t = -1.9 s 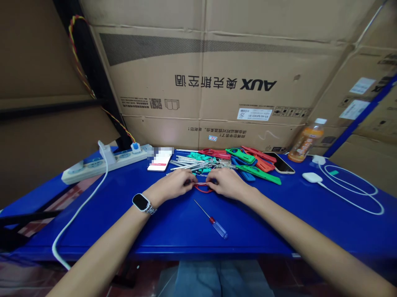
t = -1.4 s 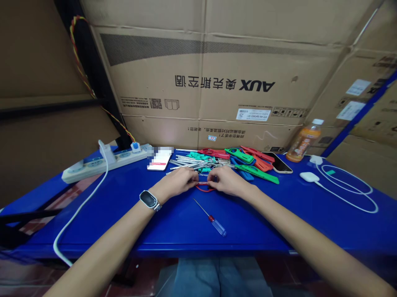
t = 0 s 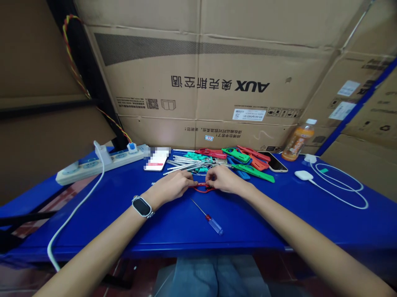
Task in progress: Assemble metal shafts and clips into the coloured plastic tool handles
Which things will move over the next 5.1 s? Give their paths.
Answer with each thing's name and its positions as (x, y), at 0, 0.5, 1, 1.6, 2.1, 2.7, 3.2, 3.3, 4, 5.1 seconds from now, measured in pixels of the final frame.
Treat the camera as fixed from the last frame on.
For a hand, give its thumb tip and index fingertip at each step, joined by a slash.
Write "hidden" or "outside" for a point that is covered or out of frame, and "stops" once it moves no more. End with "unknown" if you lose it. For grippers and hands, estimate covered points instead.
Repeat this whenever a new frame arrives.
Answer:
right hand: (209, 183)/(206, 186) (205, 182)/(207, 186) (205, 183)/(207, 186) (206, 182)/(207, 186) (205, 184)/(207, 187) (212, 185)/(209, 189) (212, 184)/(209, 187) (212, 184)/(209, 187) (197, 189)/(196, 188) (198, 186)/(197, 186)

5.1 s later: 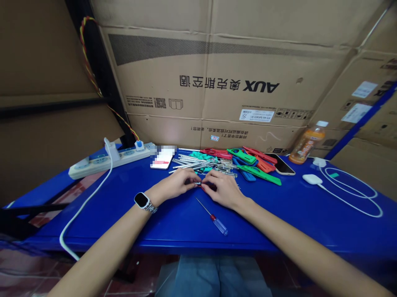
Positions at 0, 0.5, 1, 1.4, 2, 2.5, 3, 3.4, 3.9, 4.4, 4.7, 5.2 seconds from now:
red handle shell with metal shaft: (209, 186) (209, 187) (208, 188) (207, 188) (210, 190) (210, 189) (210, 190) (208, 191) (222, 191) (224, 187) (221, 186) (214, 187)
left hand: (198, 184)/(201, 184) (199, 185)/(202, 186) (199, 184)/(201, 182) (200, 183)/(202, 184) (201, 189)/(203, 188) (199, 190)/(201, 192) (201, 189)/(202, 192) (199, 188)/(199, 192) (202, 191)/(202, 184) (214, 191)/(215, 185) (212, 189)/(212, 181) (197, 172)/(199, 174)
right hand: (203, 185)/(202, 185) (201, 188)/(204, 188) (203, 186)/(201, 186) (203, 185)/(202, 186) (204, 192)/(205, 191) (205, 192)/(205, 191) (204, 191)/(205, 191) (207, 183)/(203, 183) (228, 172)/(221, 174) (238, 186)/(235, 186) (238, 181)/(234, 181) (216, 172)/(213, 172)

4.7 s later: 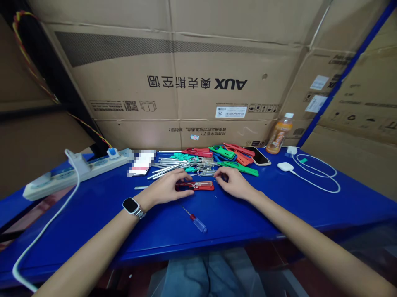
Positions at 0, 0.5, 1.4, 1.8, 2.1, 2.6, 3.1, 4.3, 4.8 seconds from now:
red handle shell with metal shaft: (197, 186) (190, 188) stops
small green plastic trigger clip: hidden hidden (190, 167) (187, 167) (185, 166) (187, 171) (185, 173) (186, 188) (186, 189)
left hand: (192, 190)/(192, 182) (177, 174)/(180, 176) (184, 174)/(189, 167) (188, 172)/(190, 159) (187, 169)/(182, 164) (185, 174)/(186, 169) (182, 173)/(187, 172) (183, 184)/(187, 185) (183, 185)/(186, 185)
right hand: (218, 178)/(214, 179) (196, 172)/(195, 172) (188, 171)/(193, 172) (185, 171)/(186, 170) (185, 170)/(185, 168) (188, 169)/(186, 168) (184, 175)/(189, 173) (198, 190)/(192, 192) (199, 189)/(192, 191)

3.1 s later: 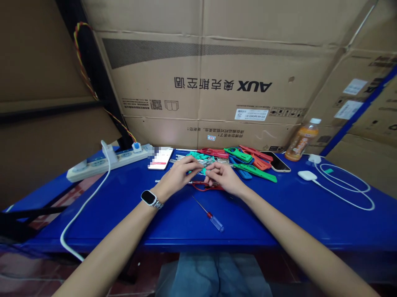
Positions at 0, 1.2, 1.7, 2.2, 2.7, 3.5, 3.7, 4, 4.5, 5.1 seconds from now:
small green plastic trigger clip: (203, 171) (202, 185) (202, 186) (203, 187) (203, 186) (207, 186) (207, 186) (207, 186) (207, 184) (204, 184)
left hand: (201, 170)/(205, 170) (199, 181)/(203, 183) (199, 182)/(202, 183) (199, 185)/(203, 186) (199, 185)/(202, 185) (198, 190)/(200, 191) (199, 189)/(199, 191) (198, 188)/(199, 191) (199, 188)/(198, 193) (198, 187)/(201, 190)
right hand: (203, 172)/(206, 171) (214, 189)/(208, 190) (215, 188)/(208, 190) (215, 188)/(208, 190) (210, 187)/(210, 190) (205, 186)/(202, 185) (205, 185)/(203, 186) (205, 186)/(204, 186) (207, 183)/(206, 186) (208, 182)/(203, 179)

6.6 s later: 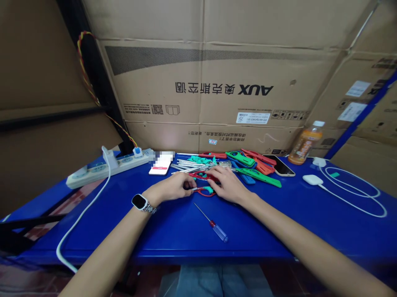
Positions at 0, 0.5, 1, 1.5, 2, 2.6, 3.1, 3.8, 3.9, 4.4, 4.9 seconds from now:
red handle shell with metal shaft: (207, 191) (207, 191) (208, 191) (208, 191) (216, 193) (211, 191) (210, 193) (211, 192) (211, 192) (211, 188) (210, 184)
red handle cover shell: (203, 176) (203, 178) (203, 178) (208, 177) (217, 170) (213, 189) (212, 191) (213, 190) (212, 190) (212, 186) (210, 183)
left hand: (193, 193)/(196, 192) (197, 192)/(201, 191) (199, 191)/(200, 192) (200, 191)/(198, 191) (200, 187)/(200, 174) (188, 183)/(198, 180) (190, 189)/(197, 186) (197, 190)/(197, 190) (197, 190)/(196, 190) (196, 185)/(197, 182) (195, 184)/(194, 182)
right hand: (208, 180)/(203, 174) (208, 182)/(203, 178) (208, 183)/(204, 178) (209, 179)/(204, 174) (216, 174)/(213, 164) (208, 198)/(204, 184) (210, 200)/(205, 184) (213, 196)/(211, 189) (213, 196)/(211, 189) (216, 190)/(221, 192) (215, 189)/(217, 188)

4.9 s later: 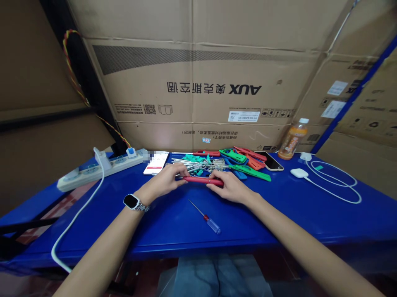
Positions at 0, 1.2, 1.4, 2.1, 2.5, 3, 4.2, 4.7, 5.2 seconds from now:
red handle shell with metal shaft: (203, 181) (199, 186) (199, 186) (206, 183) (206, 185) (208, 184) (204, 190) stops
red handle cover shell: (203, 180) (200, 184) (199, 184) (206, 181) (206, 183) (209, 183) (205, 188) stops
screwdriver with clear blue handle: (207, 219) (207, 207) (209, 193) (227, 168) (231, 179) (231, 166) (221, 165) (217, 168) (215, 169)
left hand: (189, 182)/(188, 180) (191, 181)/(191, 187) (193, 179)/(196, 180) (214, 181)/(218, 181) (212, 189)/(213, 180) (210, 183)/(210, 186) (210, 193)/(207, 191) stops
right hand: (208, 186)/(211, 185) (206, 209)/(210, 206) (207, 192)/(211, 196) (222, 162)/(222, 168) (224, 175)/(228, 180) (226, 161)/(226, 168) (216, 160)/(217, 165) (212, 164)/(214, 169) (206, 169)/(213, 171)

